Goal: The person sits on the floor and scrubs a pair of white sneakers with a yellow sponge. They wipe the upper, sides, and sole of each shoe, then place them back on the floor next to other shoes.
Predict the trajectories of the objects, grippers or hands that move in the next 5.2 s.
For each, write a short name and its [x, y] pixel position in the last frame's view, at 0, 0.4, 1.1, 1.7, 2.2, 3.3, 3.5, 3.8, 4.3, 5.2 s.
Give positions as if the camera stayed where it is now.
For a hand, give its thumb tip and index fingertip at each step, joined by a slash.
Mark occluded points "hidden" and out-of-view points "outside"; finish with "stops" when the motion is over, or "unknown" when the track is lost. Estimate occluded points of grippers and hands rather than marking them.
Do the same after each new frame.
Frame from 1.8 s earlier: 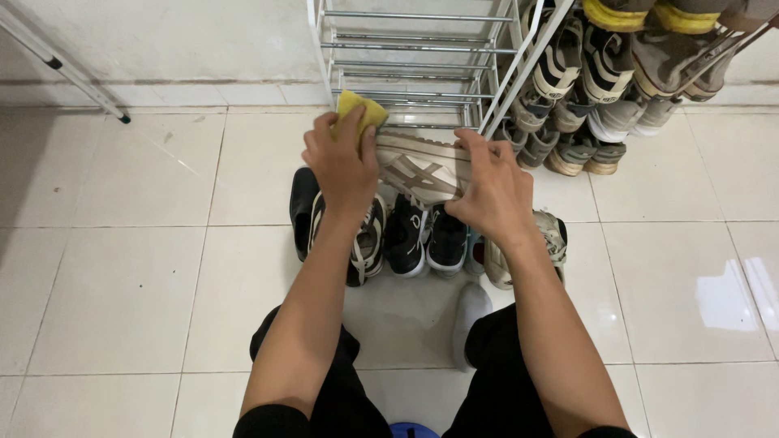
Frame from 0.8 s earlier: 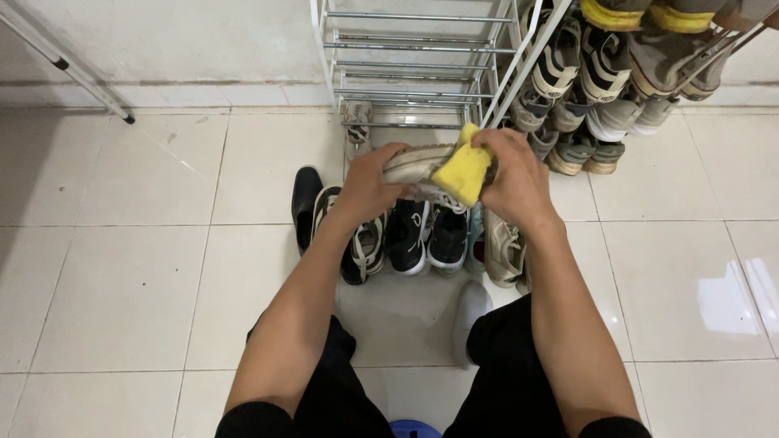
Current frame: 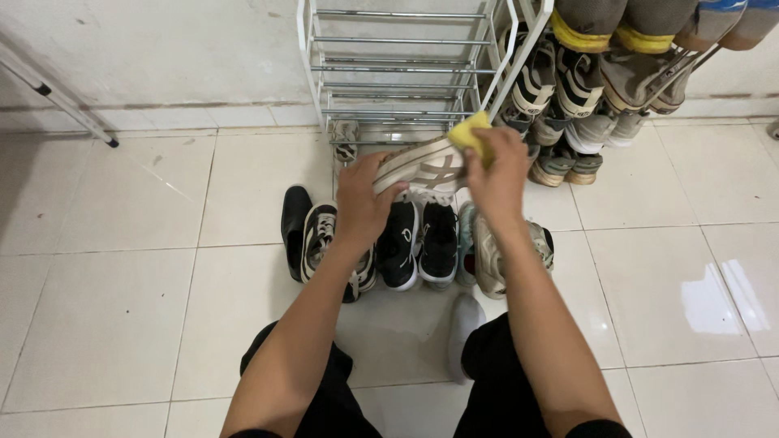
white sneaker with tan stripes: [428, 170] [434, 147] [427, 149] [405, 155] [422, 155] [416, 140] [411, 154] [410, 154] [409, 169] [401, 167]
yellow sponge: [472, 136] [387, 160] [386, 150] [419, 140] [482, 122] [386, 160] [450, 125] [447, 134] [453, 123] [428, 136]
left hand: [406, 185]/[390, 155] [395, 180]/[382, 153] [383, 184]/[381, 154] [384, 176]/[372, 154] [393, 178]/[375, 153] [382, 175]/[364, 152] [388, 173]/[369, 155] [394, 184]/[382, 153] [383, 187]/[374, 157] [387, 183]/[372, 156]
right hand: [469, 151]/[471, 134] [405, 181]/[403, 158] [401, 178]/[400, 156] [427, 163]/[424, 146] [477, 130]/[485, 117] [400, 180]/[396, 163] [452, 144]/[455, 132] [443, 147]/[447, 136] [451, 136]/[455, 123] [430, 152]/[435, 139]

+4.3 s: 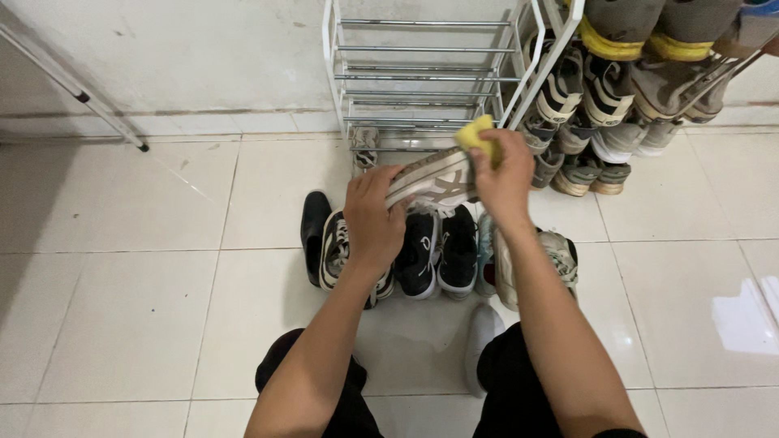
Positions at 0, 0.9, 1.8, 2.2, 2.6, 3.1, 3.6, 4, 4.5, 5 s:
white sneaker with tan stripes: [433, 181] [424, 178] [425, 150] [426, 168] [415, 178] [418, 180] [429, 174] [429, 161] [422, 165] [427, 184]
yellow sponge: [477, 136] [452, 149] [399, 175] [484, 144] [410, 159] [432, 154] [489, 149] [416, 164] [440, 158] [474, 148]
left hand: [406, 198]/[399, 168] [410, 194]/[397, 167] [386, 181]/[372, 162] [404, 192]/[385, 170] [396, 200]/[388, 174] [394, 203]/[390, 169] [397, 194]/[382, 168] [392, 194]/[382, 163] [398, 190]/[381, 164] [403, 199]/[392, 170]
right hand: [475, 149]/[479, 137] [454, 165]/[459, 152] [410, 198]/[410, 181] [480, 145]/[487, 137] [419, 178]/[422, 162] [433, 171]/[435, 159] [487, 151]/[494, 141] [427, 188]/[426, 170] [440, 176]/[443, 165] [467, 155]/[474, 143]

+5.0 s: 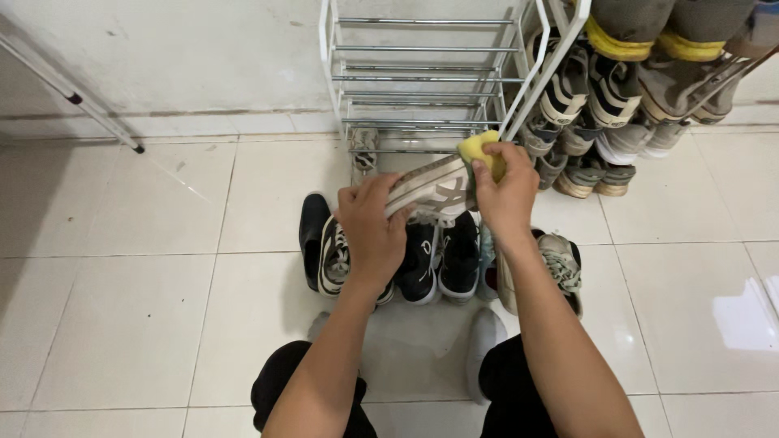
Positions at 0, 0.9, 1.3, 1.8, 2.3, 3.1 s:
white sneaker with tan stripes: [433, 190] [413, 177] [421, 186] [439, 179] [436, 189] [423, 176]
yellow sponge: [482, 151] [443, 164] [470, 147] [406, 177] [486, 152] [456, 162]
left hand: [409, 205]/[397, 176] [394, 199]/[376, 173] [404, 204]/[389, 177] [399, 206]/[397, 173] [416, 203]/[403, 174] [404, 196]/[388, 169]
right hand: [474, 159]/[482, 146] [447, 182]/[451, 172] [472, 161]/[477, 150] [422, 199]/[423, 181] [484, 162]/[488, 156] [456, 180]/[461, 170]

